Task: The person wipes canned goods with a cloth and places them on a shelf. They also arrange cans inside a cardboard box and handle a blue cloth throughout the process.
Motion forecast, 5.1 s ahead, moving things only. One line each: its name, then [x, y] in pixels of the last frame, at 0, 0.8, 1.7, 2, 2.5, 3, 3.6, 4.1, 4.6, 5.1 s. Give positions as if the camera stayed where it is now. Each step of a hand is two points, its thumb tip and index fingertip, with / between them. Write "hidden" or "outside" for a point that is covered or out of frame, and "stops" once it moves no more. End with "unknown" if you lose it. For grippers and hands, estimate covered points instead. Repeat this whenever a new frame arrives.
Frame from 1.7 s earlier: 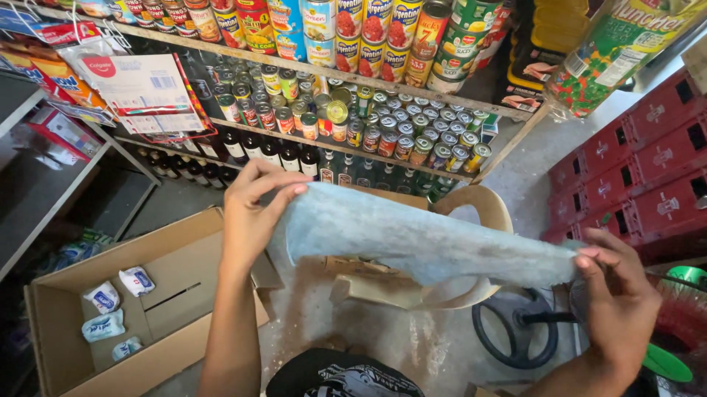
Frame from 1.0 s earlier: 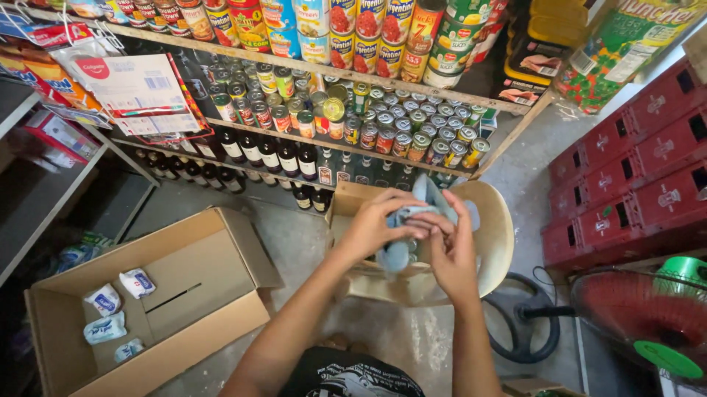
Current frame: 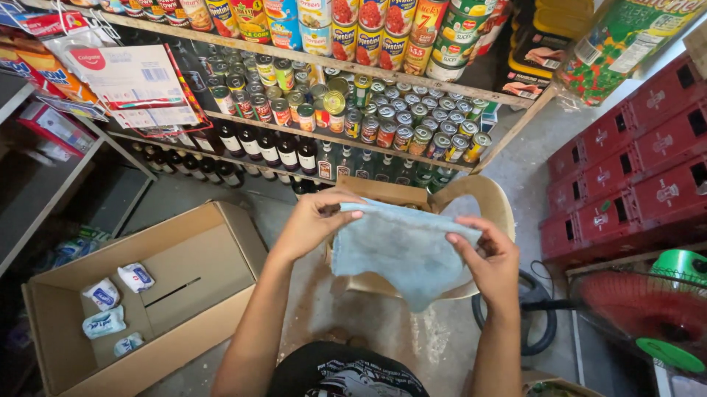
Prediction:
light blue cloth: [403, 248] [404, 241] [402, 289] [412, 311] [396, 275] [429, 281] [419, 293] [398, 289] [385, 284] [399, 269]
green and orange Fresca tuna can: hidden hidden hidden hidden hidden [385, 241] [385, 241] [388, 244] [387, 247] [398, 222]
left hand: [359, 216]/[362, 206] [403, 240]/[413, 221] [406, 267]/[421, 252] [397, 271]/[404, 246] [408, 292]/[406, 254] [417, 314]/[416, 277] [397, 277]/[398, 271] [385, 261]/[387, 239] [384, 266]/[389, 242] [395, 236]/[394, 217]
right hand: [451, 241]/[459, 223] [421, 255]/[430, 230] [409, 273]/[425, 254] [410, 275]/[416, 267] [392, 277]/[405, 269] [461, 245]/[465, 240] [445, 244]/[440, 244] [412, 247]/[410, 250] [396, 250]/[400, 245] [419, 237]/[421, 234]

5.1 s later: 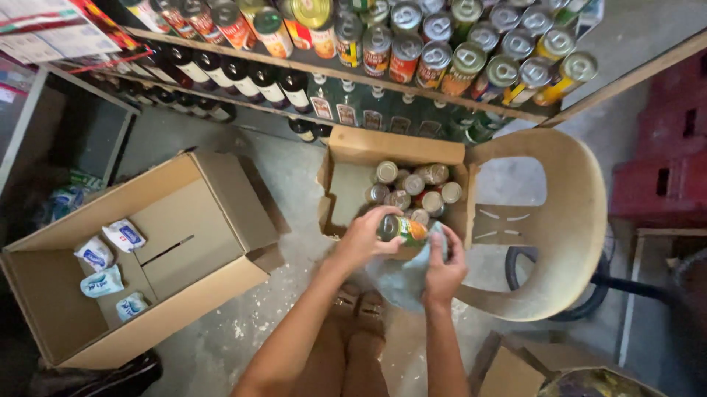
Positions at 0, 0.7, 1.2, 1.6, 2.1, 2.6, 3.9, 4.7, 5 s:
light blue cloth: [405, 278] [389, 396] outside outside outside outside outside outside outside
green and orange Fresca tuna can: [402, 229] [374, 311] [382, 390] outside outside [381, 355] [364, 360] [354, 364] [352, 390]
left hand: [399, 242]/[398, 211] [345, 255]/[397, 257] [374, 319]/[415, 308] [368, 347]/[413, 306] [368, 347]/[418, 316] [351, 291]/[406, 295] [354, 313]/[395, 277] [324, 303]/[376, 276] [334, 319]/[387, 291]
right hand: [436, 235]/[440, 226] [400, 360]/[407, 336] outside/[428, 395] outside outside outside outside outside outside

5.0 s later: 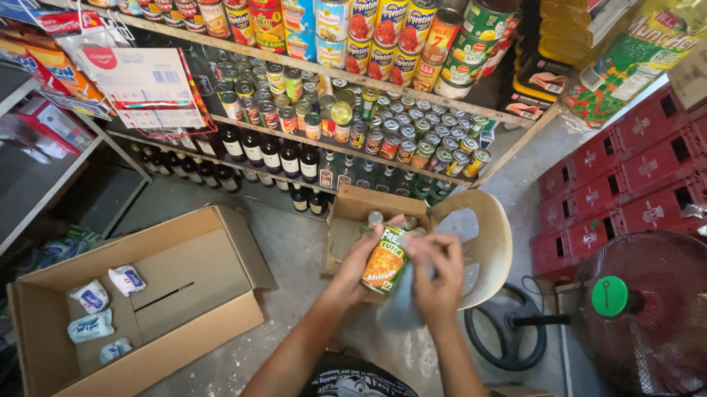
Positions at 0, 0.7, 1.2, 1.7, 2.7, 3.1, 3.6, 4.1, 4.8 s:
light blue cloth: [401, 303] [405, 287] [408, 289] [411, 290] [408, 296] [426, 282] [436, 278] [432, 288] [393, 339]
green and orange Fresca tuna can: [387, 260] [383, 253] [388, 254] [390, 248] [397, 253] [406, 261] [409, 264] [405, 263] [396, 254]
left hand: [378, 226]/[401, 218] [370, 219]/[400, 219] [379, 223]/[403, 220] [374, 220]/[393, 204] [385, 223]/[409, 215] [397, 228]/[423, 226] [401, 231]/[426, 228] [398, 229]/[424, 226] [388, 225]/[414, 221]
right hand: [410, 250]/[407, 240] [399, 267]/[396, 258] [401, 267]/[400, 257] [403, 270]/[401, 260] [408, 275]/[404, 263] [427, 260]/[427, 247] [434, 258]/[432, 246] [431, 255]/[428, 240] [401, 294]/[394, 279]

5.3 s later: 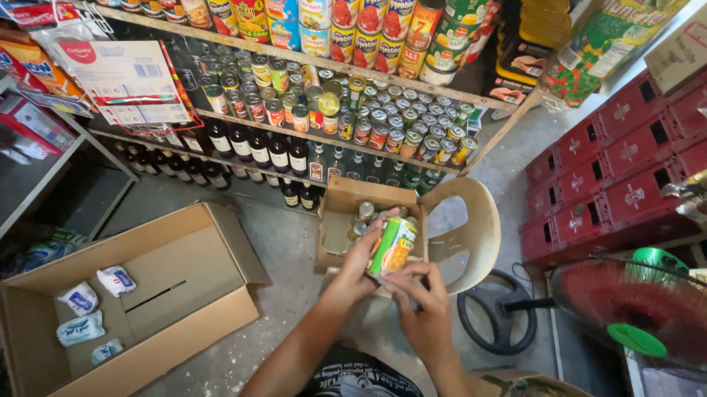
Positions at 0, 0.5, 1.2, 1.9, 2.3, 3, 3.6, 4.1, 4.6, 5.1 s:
light blue cloth: [387, 325] [398, 321] [402, 322] [381, 312] [384, 302] [451, 288] [379, 312] [384, 316] [403, 303] [457, 290]
green and orange Fresca tuna can: [392, 248] [392, 248] [383, 244] [383, 248] [381, 243] [377, 248] [375, 248] [373, 244] [392, 247] [391, 251]
left hand: [380, 224]/[399, 213] [381, 218]/[410, 222] [374, 219]/[391, 224] [373, 225]/[385, 229] [371, 221]/[386, 225] [366, 229]/[382, 232] [364, 226]/[379, 229] [365, 222]/[374, 226] [398, 251]/[399, 228] [400, 258]/[403, 235]
right hand: [397, 288]/[391, 276] [400, 281]/[398, 271] [397, 273]/[398, 260] [392, 277]/[388, 264] [385, 273]/[382, 259] [388, 270]/[382, 254] [385, 279]/[377, 266] [389, 275]/[386, 265] [408, 250]/[407, 237] [397, 257]/[395, 246]

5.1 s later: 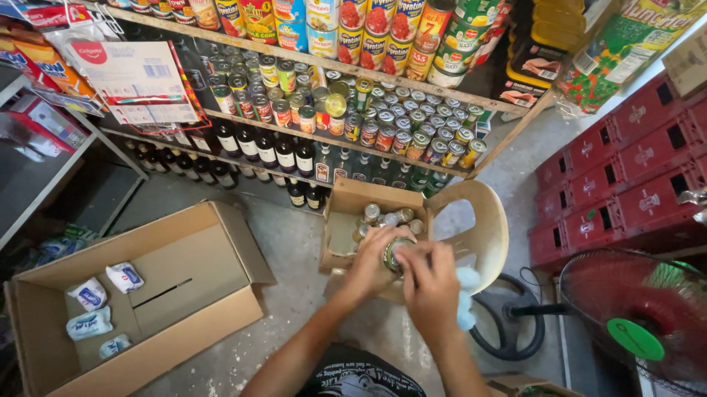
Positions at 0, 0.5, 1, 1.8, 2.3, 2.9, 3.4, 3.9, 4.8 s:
light blue cloth: [464, 296] [457, 285] [394, 303] [409, 313] [398, 312] [425, 323] [418, 307] [399, 303] [399, 285]
left hand: [406, 261]/[410, 238] [412, 259]/[415, 241] [412, 263]/[412, 235] [411, 265]/[412, 236] [411, 263]/[415, 238] [415, 270]/[413, 237] [403, 276]/[411, 240] [396, 262]/[396, 234] [389, 263]/[395, 239]
right hand: [403, 261]/[402, 250] [406, 262]/[406, 252] [404, 267]/[403, 258] [408, 265]/[408, 255] [404, 267]/[404, 258] [412, 260]/[411, 252] [415, 254]/[414, 246] [397, 259]/[396, 253] [387, 274]/[387, 266]

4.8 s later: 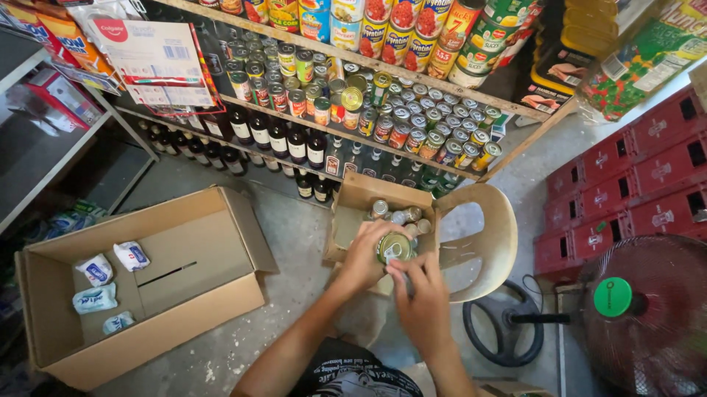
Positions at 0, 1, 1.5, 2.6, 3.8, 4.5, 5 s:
light blue cloth: [407, 282] [412, 280] [401, 307] [410, 285] [418, 326] [392, 319] [408, 322]
green and orange Fresca tuna can: [394, 248] [388, 244] [392, 246] [395, 249] [396, 252] [393, 263] [397, 266]
left hand: [396, 260]/[404, 236] [401, 258]/[403, 230] [403, 265]/[406, 233] [397, 257]/[408, 234] [410, 249]/[399, 226] [383, 227]/[398, 231] [388, 227]/[408, 234]
right hand: [395, 270]/[395, 262] [399, 265]/[399, 259] [400, 261]/[401, 257] [401, 271]/[399, 264] [427, 271]/[428, 265] [406, 277]/[403, 271] [412, 270]/[411, 265]

